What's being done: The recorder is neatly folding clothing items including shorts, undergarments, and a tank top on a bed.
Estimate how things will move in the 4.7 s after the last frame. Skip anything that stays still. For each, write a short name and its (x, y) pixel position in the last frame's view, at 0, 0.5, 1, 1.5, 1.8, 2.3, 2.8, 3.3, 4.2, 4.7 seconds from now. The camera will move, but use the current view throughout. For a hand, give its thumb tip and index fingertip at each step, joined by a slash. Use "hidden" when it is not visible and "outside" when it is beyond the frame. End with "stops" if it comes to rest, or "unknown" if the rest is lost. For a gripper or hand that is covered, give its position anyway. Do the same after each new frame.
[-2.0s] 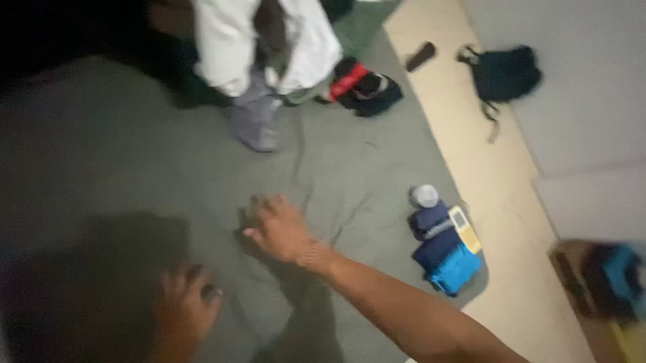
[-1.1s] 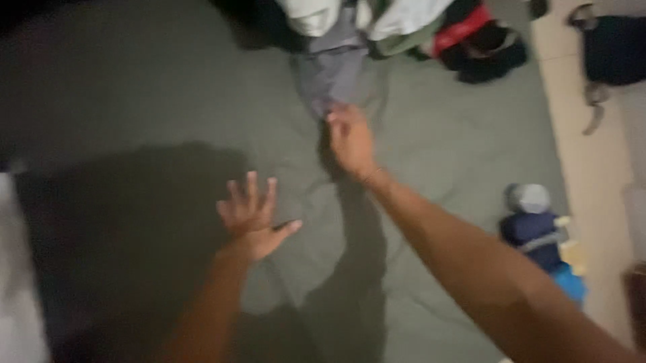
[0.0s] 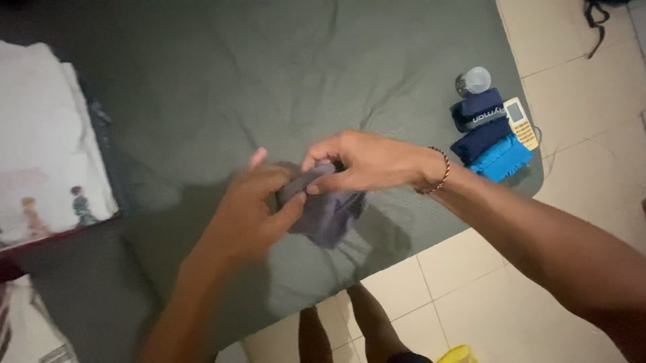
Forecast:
gray Adidas boxer briefs: (325, 205) (322, 230) (306, 210) (294, 190) (281, 197) (282, 205) (296, 209) (305, 197) (352, 229) (301, 167)
left hand: (302, 201)/(291, 197) (276, 239)/(247, 243) (241, 247)/(219, 254) (266, 207)/(267, 197) (254, 251)/(270, 247) (179, 264)/(165, 251) (199, 229)/(169, 246) (204, 211)/(181, 195) (236, 260)/(218, 279) (220, 146)/(209, 144)
right hand: (312, 192)/(306, 175) (357, 192)/(373, 182) (368, 166)/(368, 154) (302, 192)/(310, 155) (305, 168)/(299, 157) (363, 144)/(360, 150) (410, 141)/(386, 149) (408, 202)/(393, 177) (433, 156)/(442, 163) (354, 103)/(359, 102)

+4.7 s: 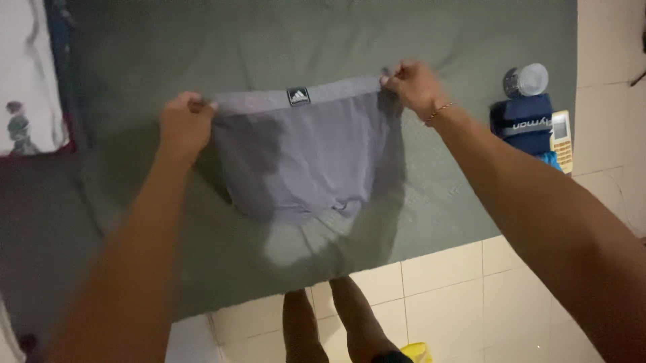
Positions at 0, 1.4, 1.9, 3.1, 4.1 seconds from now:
gray Adidas boxer briefs: (303, 153) (295, 150) (296, 156) (294, 166) (317, 161)
left hand: (212, 106)/(201, 101) (389, 99)/(372, 78) (282, 113)/(273, 109) (234, 121)/(236, 107) (320, 103)/(313, 91)
right hand: (381, 86)/(387, 85) (383, 181)/(388, 180) (303, 213)/(304, 206) (246, 221)/(247, 208) (355, 182)/(362, 182)

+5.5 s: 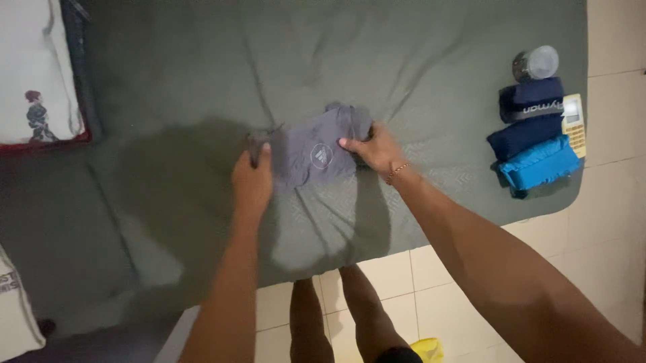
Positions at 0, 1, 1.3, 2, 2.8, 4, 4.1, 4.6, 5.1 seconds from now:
gray Adidas boxer briefs: (311, 151) (326, 139) (324, 142) (317, 137) (306, 133) (290, 137) (289, 140) stops
left hand: (269, 148)/(262, 159) (322, 142)/(292, 113) (318, 144)/(291, 115) (317, 142)/(288, 119) (303, 142)/(287, 118) (284, 137)/(285, 133) (282, 136)/(282, 130) (283, 132)/(285, 131) (282, 128)/(283, 124)
right hand: (340, 144)/(357, 129) (338, 152)/(338, 130) (340, 156)/(338, 145) (338, 148)/(337, 141) (317, 146)/(322, 139) (305, 167)/(296, 157) (303, 167)/(293, 154) (300, 185)/(287, 153) (297, 182)/(293, 148)

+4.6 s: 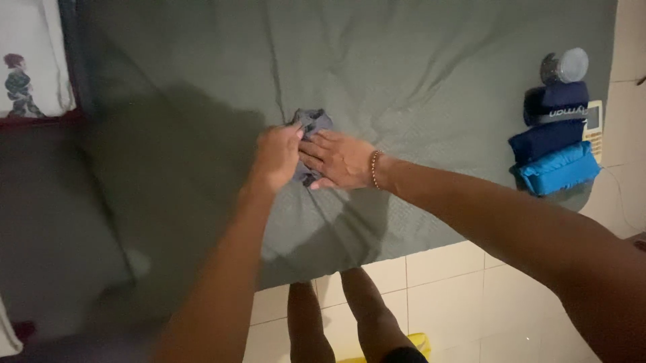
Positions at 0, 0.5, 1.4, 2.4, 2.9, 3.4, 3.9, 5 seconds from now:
gray Adidas boxer briefs: (310, 141) (309, 145) (316, 150) (538, 210) (613, 193) (585, 172) (572, 168) (572, 168)
left hand: (297, 130)/(299, 128) (296, 125)/(297, 121) (287, 115)/(291, 111) (616, 210)/(560, 190) outside/(622, 183) (608, 174)/(567, 166) (551, 133)/(530, 134) outside
right hand: (313, 189)/(300, 153) (311, 186)/(308, 149) (322, 151)/(334, 143) (608, 196)/(574, 193) outside (634, 175)/outside (609, 140)/(628, 102) outside

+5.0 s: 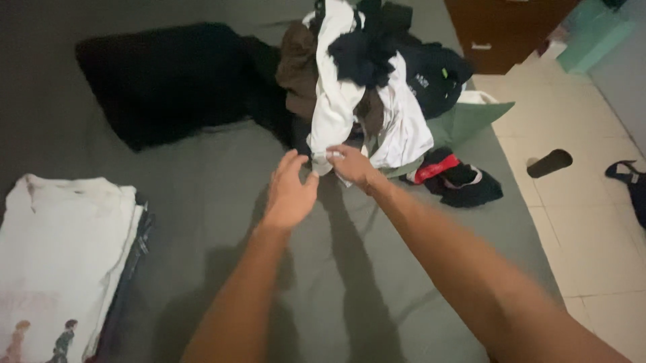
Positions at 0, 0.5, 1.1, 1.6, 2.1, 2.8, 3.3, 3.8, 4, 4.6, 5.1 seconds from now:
white tank top with black trim: (333, 96) (326, 101) (306, 148) (334, 334) outside (289, 295) (260, 335) outside outside (359, 350) (360, 359)
left hand: (313, 176)/(304, 157) (269, 184)/(266, 173) (270, 140)/(275, 125) (359, 234)/(361, 216) outside (102, 244)/(97, 236) outside outside outside/(302, 295) (286, 321)/(293, 289) outside/(291, 323)
right hand: (328, 156)/(327, 150) (319, 131)/(313, 138) (294, 114)/(273, 129) (398, 268)/(412, 204) unknown

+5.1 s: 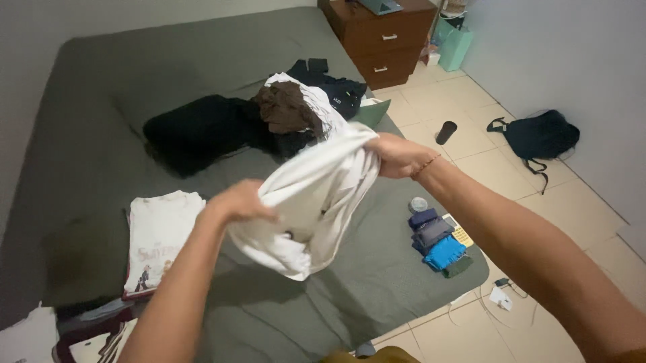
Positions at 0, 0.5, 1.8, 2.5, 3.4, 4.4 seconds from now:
white tank top with black trim: (308, 207) (294, 199) (329, 188) (289, 205) (310, 203) (294, 200)
left hand: (273, 217)/(272, 198) (228, 166)/(234, 165) (231, 226)/(235, 223) (315, 142)/(286, 124) (243, 127)/(243, 121) (193, 147)/(188, 153)
right hand: (349, 145)/(338, 150) (348, 180)/(340, 176) (394, 103)/(376, 115) (312, 157)/(310, 153) (360, 103)/(343, 126) (349, 110)/(353, 108)

